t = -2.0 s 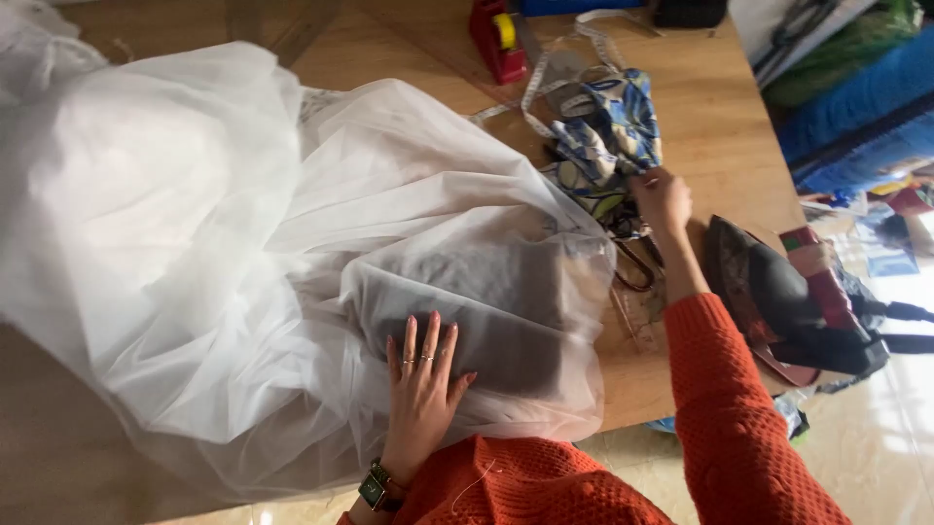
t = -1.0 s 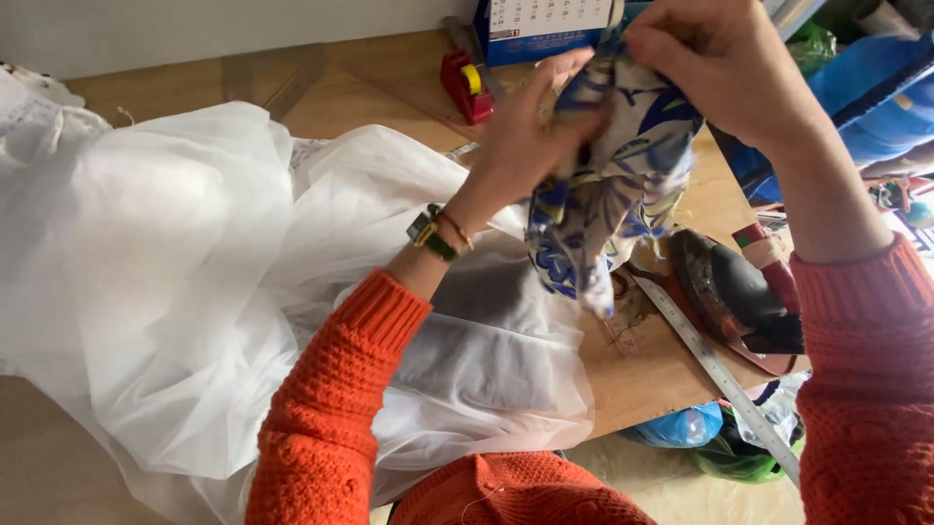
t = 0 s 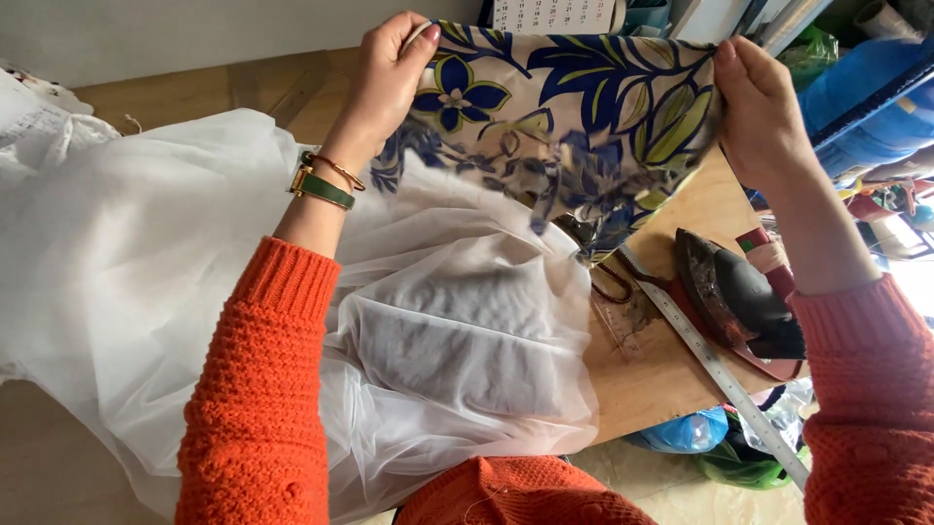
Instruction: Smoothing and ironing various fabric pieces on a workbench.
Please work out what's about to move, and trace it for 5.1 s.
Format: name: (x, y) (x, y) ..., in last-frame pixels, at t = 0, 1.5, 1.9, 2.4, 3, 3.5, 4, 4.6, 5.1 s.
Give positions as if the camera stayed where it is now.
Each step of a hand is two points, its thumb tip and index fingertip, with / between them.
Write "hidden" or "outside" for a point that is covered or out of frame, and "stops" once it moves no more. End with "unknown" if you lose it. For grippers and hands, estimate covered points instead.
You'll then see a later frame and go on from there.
blue floral cloth: (562, 124) (490, 343) (498, 346) (495, 346) (546, 329) (597, 253) (511, 321) (503, 327) (505, 334)
left hand: (435, 28)/(429, 59) (426, 441)/(423, 402) (390, 354)/(364, 362) (383, 369)/(370, 376) (346, 327)/(352, 311) (351, 211)/(345, 213) (337, 358)/(336, 346) (483, 348)/(464, 304) (472, 369)/(435, 323)
right hand: (722, 49)/(698, 62) (589, 415)/(565, 382) (608, 330)/(626, 331) (619, 318)/(633, 316) (799, 282)/(782, 259) (865, 210)/(870, 209) (721, 431)/(716, 422) (500, 380)/(482, 335) (745, 278)/(783, 246)

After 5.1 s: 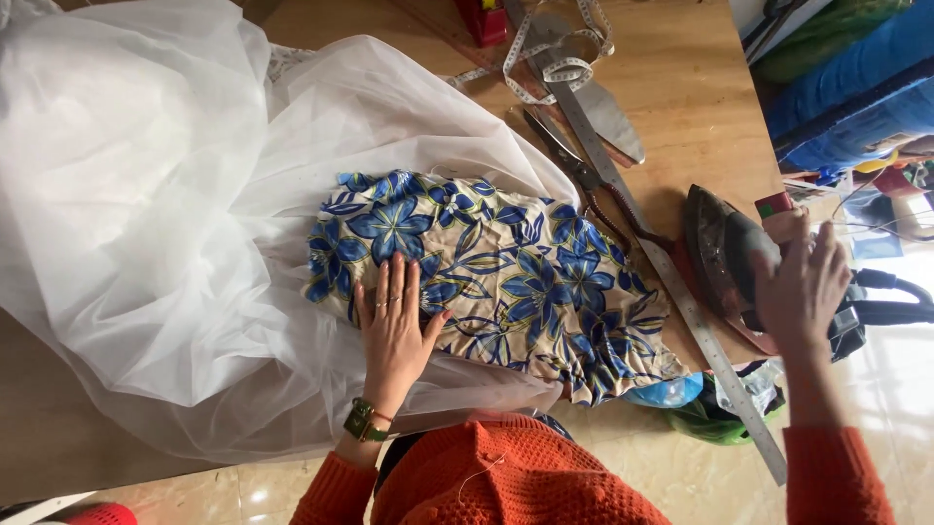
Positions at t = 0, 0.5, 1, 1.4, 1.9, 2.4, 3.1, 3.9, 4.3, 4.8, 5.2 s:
blue floral cloth: (489, 280) (484, 280) (453, 261) (453, 261) (453, 261) (453, 261) (453, 261) (453, 261) (474, 249) (574, 147) (574, 176)
steam iron with red handle: (747, 262) (744, 269) (487, 302) (423, 275) (492, 292) (534, 303) (716, 313) (767, 256) stops
blue-wrapped iron hose: (902, 295) (895, 306) (712, 235) (681, 224) (743, 201) (785, 211) (877, 277) (893, 284) stops
left hand: (450, 313)/(414, 262) (436, 320)/(394, 277) (427, 321)/(388, 302) (421, 326)/(360, 300) (417, 325)/(354, 281) (416, 324)/(353, 278) (409, 327)/(348, 279) (402, 302)/(389, 306) (428, 294)/(401, 262) (432, 331)/(397, 282) (409, 355)/(362, 294)
right hand: (756, 245)/(806, 213) (759, 214)/(783, 217) (510, 272)/(524, 242) (413, 251)/(437, 219) (480, 278)/(503, 245) (521, 293)/(544, 264) (682, 262)/(708, 247) (617, 251)/(639, 213) (483, 275)/(472, 257) (559, 205)/(577, 159) (522, 305)/(537, 265)

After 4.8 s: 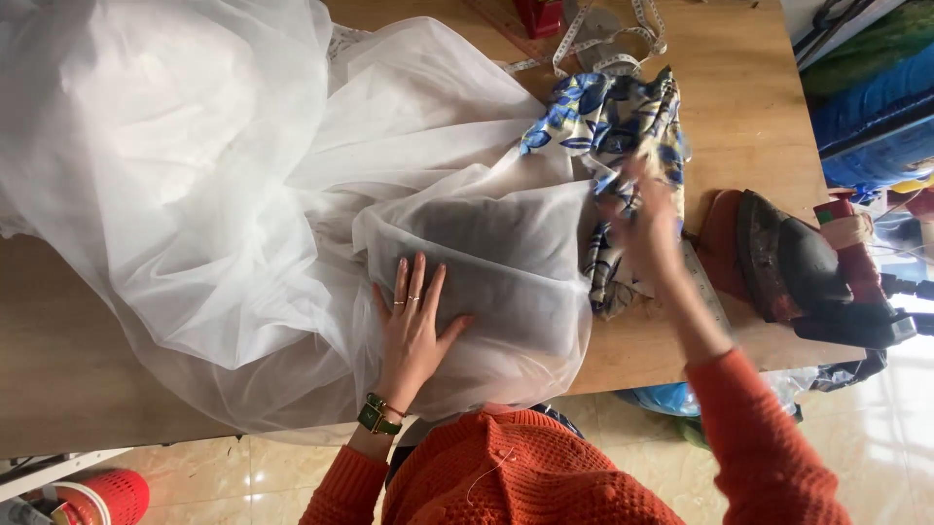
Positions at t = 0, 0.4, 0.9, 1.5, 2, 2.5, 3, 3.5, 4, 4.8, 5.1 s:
blue floral cloth: (625, 146) (620, 176) (620, 176) (620, 176) (620, 176) (620, 176) (620, 176) (638, 154) (643, 118) stops
steam iron with red handle: (814, 270) (814, 270) (814, 270) (814, 270) (814, 270) (814, 270) (814, 270) (814, 270) (827, 279) (853, 440) (852, 452)
white tulle and lace dress: (270, 197) (269, 202) (253, 211) (241, 197) (206, 207) (207, 212) (279, 173) stops
dark gray pressing pad: (489, 270) (480, 274) (405, 250) (386, 247) (363, 251) (367, 227) stops
blue-wrapped iron hose: (912, 299) (912, 299) (912, 299) (912, 299) (912, 299) (912, 299) (912, 299) (912, 299) outside outside outside
left hand: (473, 317)/(444, 266) (446, 340)/(408, 276) (293, 298)/(262, 289) (256, 190)/(222, 168) (206, 196)/(178, 174) (331, 233)/(311, 193) (437, 251)/(430, 213) (672, 280)/(675, 214) (679, 219)/(676, 156) (700, 189)/(696, 189) (702, 194)/(695, 195)
right hand: (608, 202)/(633, 157) (563, 298)/(579, 261) (486, 274)/(507, 235) (429, 238)/(448, 196) (429, 241)/(442, 200) (532, 312)/(547, 279) (782, 323)/(816, 303) (842, 293)/(900, 266) (823, 255)/(855, 242) (874, 420)/(880, 408) (875, 435)/(879, 419)

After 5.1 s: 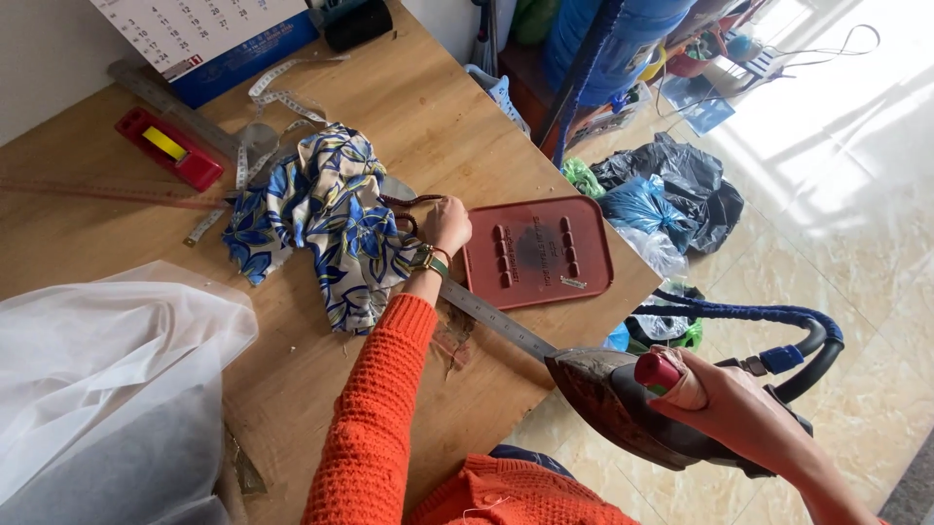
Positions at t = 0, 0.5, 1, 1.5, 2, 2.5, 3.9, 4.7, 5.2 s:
steam iron with red handle: (664, 408) (658, 423) (646, 413) (425, 384) (401, 386) (389, 391) stops
red iron rest mat: (536, 252) (579, 228) (420, 330) (368, 413) stops
blue-wrapped iron hose: (800, 316) (794, 333) (774, 331) (538, 280) (495, 295) (547, 265) (269, 272) (267, 231) hidden
left hand: (461, 214)/(458, 217) (542, 156)/(547, 157) (337, 292)/(342, 286) (288, 413)/(292, 406) (364, 438)/(336, 387) (541, 235)/(526, 220) (160, 346)/(158, 315) (183, 325)/(202, 324) (243, 397)/(253, 378)
right hand: (653, 404)/(654, 379) (648, 424)/(650, 397) (632, 414)/(635, 376) (408, 395)/(386, 356) (371, 434)/(334, 367) (618, 336)/(617, 324) unknown

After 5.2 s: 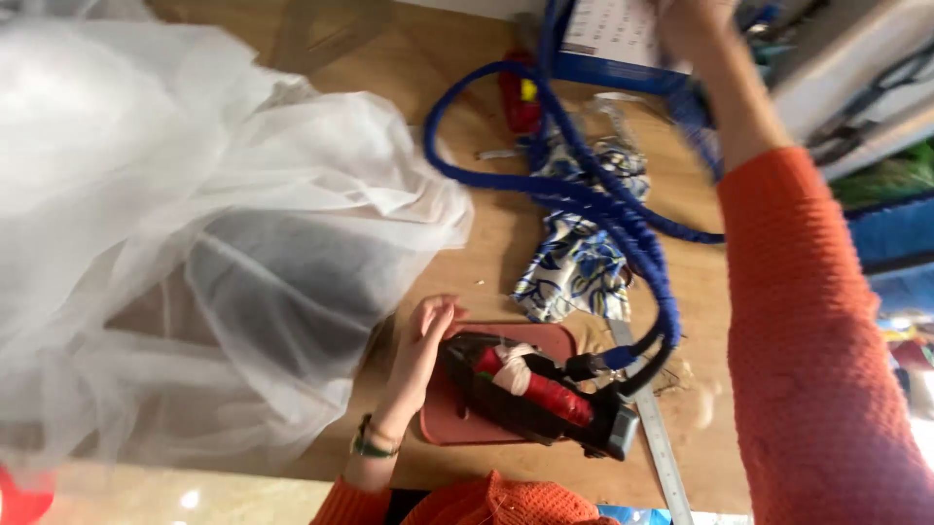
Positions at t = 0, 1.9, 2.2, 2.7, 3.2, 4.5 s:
white tulle and lace dress: (175, 226) outside outside outside outside outside
dark gray pressing pad: (292, 284) (218, 332) (224, 330) (260, 352) (244, 344) (236, 340)
left hand: (452, 306)/(458, 298) outside (133, 256)/(119, 224) (169, 256)/(152, 245) (144, 272)/(102, 242) (271, 397)/(271, 343)

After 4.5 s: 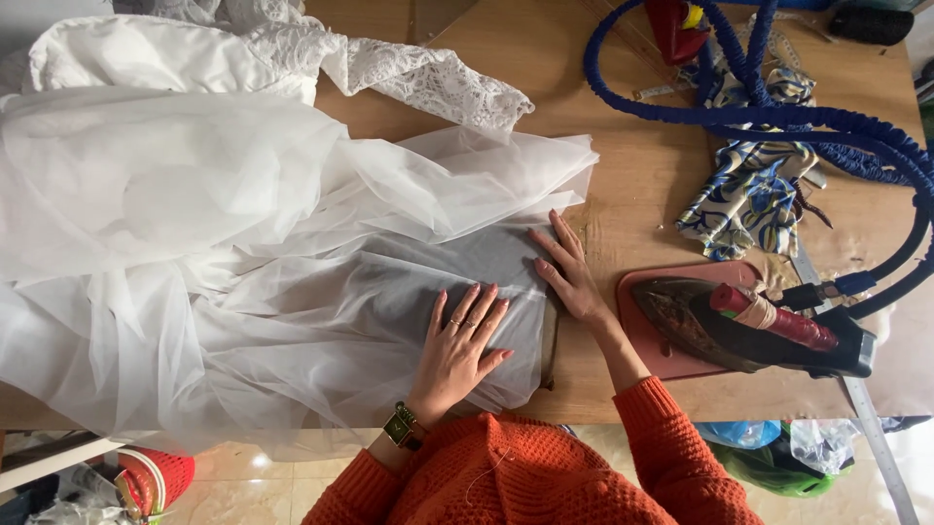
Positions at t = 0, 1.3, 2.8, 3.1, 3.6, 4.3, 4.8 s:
white tulle and lace dress: (233, 226) (259, 215) stops
left hand: (514, 352)/(508, 302) (505, 333)/(501, 286) (519, 305)/(523, 279) (516, 281)/(537, 261) (514, 282)/(538, 260) (522, 289)/(536, 259) (526, 287)/(535, 255)
right hand: (537, 261)/(529, 232) (568, 297)/(571, 294) (580, 276)/(572, 264) (546, 291)/(543, 283) (543, 286)/(543, 301) (567, 311)/(574, 288) (543, 329)/(535, 298)

